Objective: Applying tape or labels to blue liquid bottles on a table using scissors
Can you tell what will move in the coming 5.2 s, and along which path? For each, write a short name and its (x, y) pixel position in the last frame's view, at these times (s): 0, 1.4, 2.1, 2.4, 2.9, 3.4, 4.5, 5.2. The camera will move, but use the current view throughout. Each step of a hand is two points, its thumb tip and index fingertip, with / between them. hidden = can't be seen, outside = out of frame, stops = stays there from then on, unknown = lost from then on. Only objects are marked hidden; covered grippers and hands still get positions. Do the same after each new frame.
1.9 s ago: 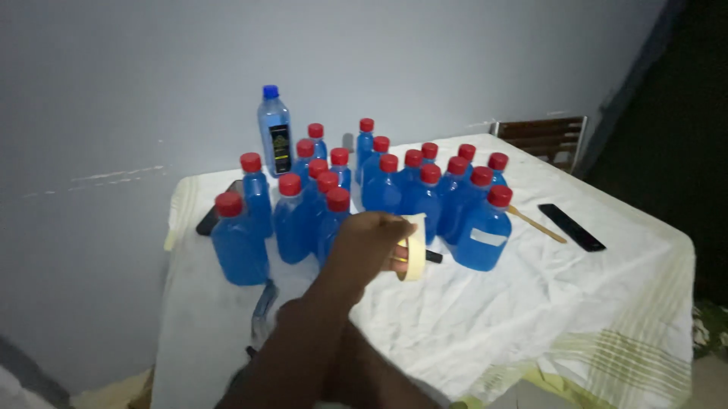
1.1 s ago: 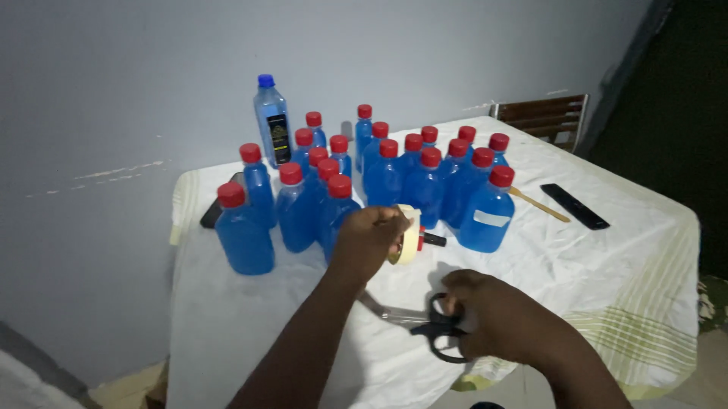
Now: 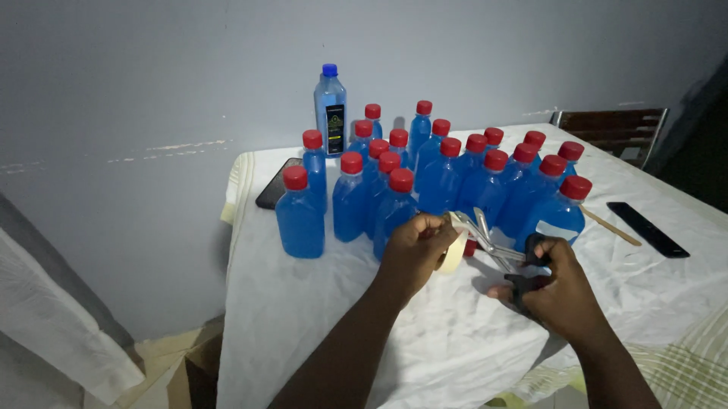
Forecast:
roll of masking tape: (454, 245) (448, 247) (447, 248) (450, 248) (455, 242) (476, 264) (440, 273) (440, 273)
black-handled scissors: (514, 261) (503, 274) (502, 276) (503, 278) (514, 271) (520, 271) (522, 284) (522, 284)
cut strip of masking tape: hidden hidden hidden hidden (457, 232) (465, 250) (449, 248) (419, 237)
left hand: (460, 230)/(454, 229) (454, 236)/(449, 230) (456, 237)/(457, 235) (455, 239)/(459, 240) (457, 235)/(458, 218) (471, 254)/(470, 250) (452, 252)/(447, 252) (412, 244)/(415, 235)
right hand: (491, 296)/(538, 258) (498, 304)/(528, 264) (494, 304)/(533, 277) (493, 303)/(533, 279) (508, 291)/(544, 276) (527, 292)/(541, 270) (444, 252)/(453, 223) (423, 239)/(426, 231)

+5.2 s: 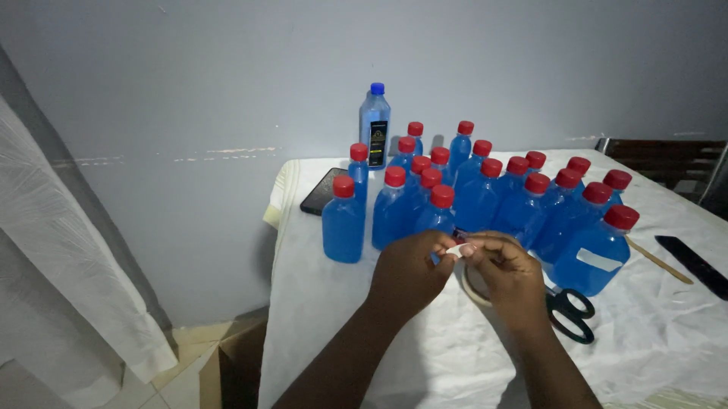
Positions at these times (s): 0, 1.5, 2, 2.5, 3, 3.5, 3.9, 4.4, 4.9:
cut strip of masking tape: (457, 250) (443, 241) stops
left hand: (451, 255)/(453, 247) (433, 243)/(430, 243) (433, 249)/(425, 246) (435, 245)/(425, 241) (436, 245)/(424, 241) (430, 247)/(421, 241) (428, 246)/(416, 239) (430, 253)/(419, 244) (449, 250)/(420, 246)
right hand: (462, 251)/(465, 244) (451, 246)/(451, 237) (450, 252)/(455, 244) (452, 252)/(459, 247) (452, 254)/(461, 250) (450, 253)/(458, 251) (448, 251)/(457, 247) (457, 249)/(459, 246) (448, 262)/(454, 260)

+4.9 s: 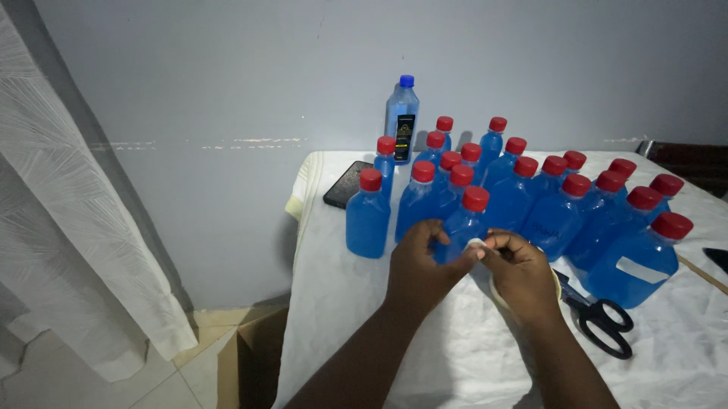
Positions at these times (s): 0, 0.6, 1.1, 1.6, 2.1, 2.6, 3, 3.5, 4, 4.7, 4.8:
left hand: (477, 251)/(446, 244) (463, 243)/(450, 250) (458, 245)/(448, 253) (464, 248)/(446, 254) (461, 242)/(445, 241) (453, 244)/(438, 241) (452, 244)/(436, 235) (448, 245)/(431, 244) (448, 248)/(434, 239) (458, 244)/(433, 240) (455, 242)/(431, 240)
right hand: (474, 263)/(481, 261) (472, 250)/(483, 250) (473, 248)/(482, 250) (471, 251)/(478, 250) (475, 246)/(480, 249) (483, 252)/(491, 227) (479, 261)/(488, 225) (475, 246)/(481, 223) (481, 246)/(480, 224) stops

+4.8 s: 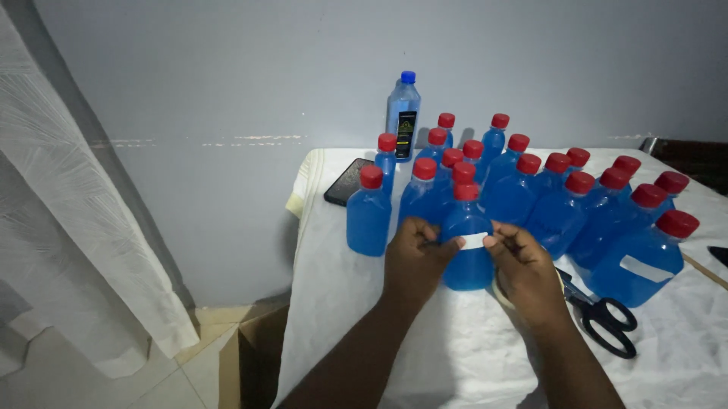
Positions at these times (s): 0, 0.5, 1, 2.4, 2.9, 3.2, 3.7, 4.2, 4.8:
roll of masking tape: (506, 290) (506, 290) (506, 290) (506, 290) (506, 290) (506, 290) (506, 290) (506, 290) (544, 272)
left hand: (457, 240)/(432, 237) (463, 241)/(437, 240) (457, 239)/(434, 240) (458, 241)/(447, 238) (464, 247)/(445, 241) (462, 247)/(445, 240) (467, 245)/(447, 241) (469, 249)/(443, 221) (472, 239)/(442, 205)
right hand: (485, 241)/(485, 221) (487, 237)/(487, 222) (495, 236)/(491, 224) (472, 255)/(490, 235) (484, 243)/(489, 237) (481, 246)/(491, 241) (485, 241)/(500, 236) (546, 234)/(534, 225) (566, 263)/(558, 262)

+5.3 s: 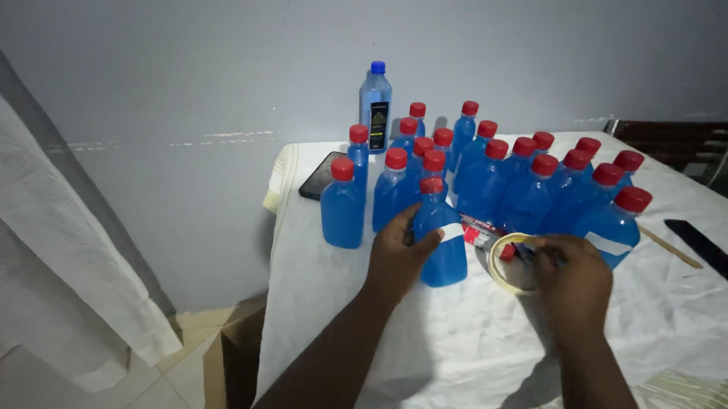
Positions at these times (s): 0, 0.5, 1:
roll of masking tape: (518, 264) (521, 278) (521, 278)
red-capped marker: (487, 242) (471, 239) (509, 193)
right hand: (548, 256)/(537, 244) (484, 249)/(479, 233) (501, 205)/(529, 189)

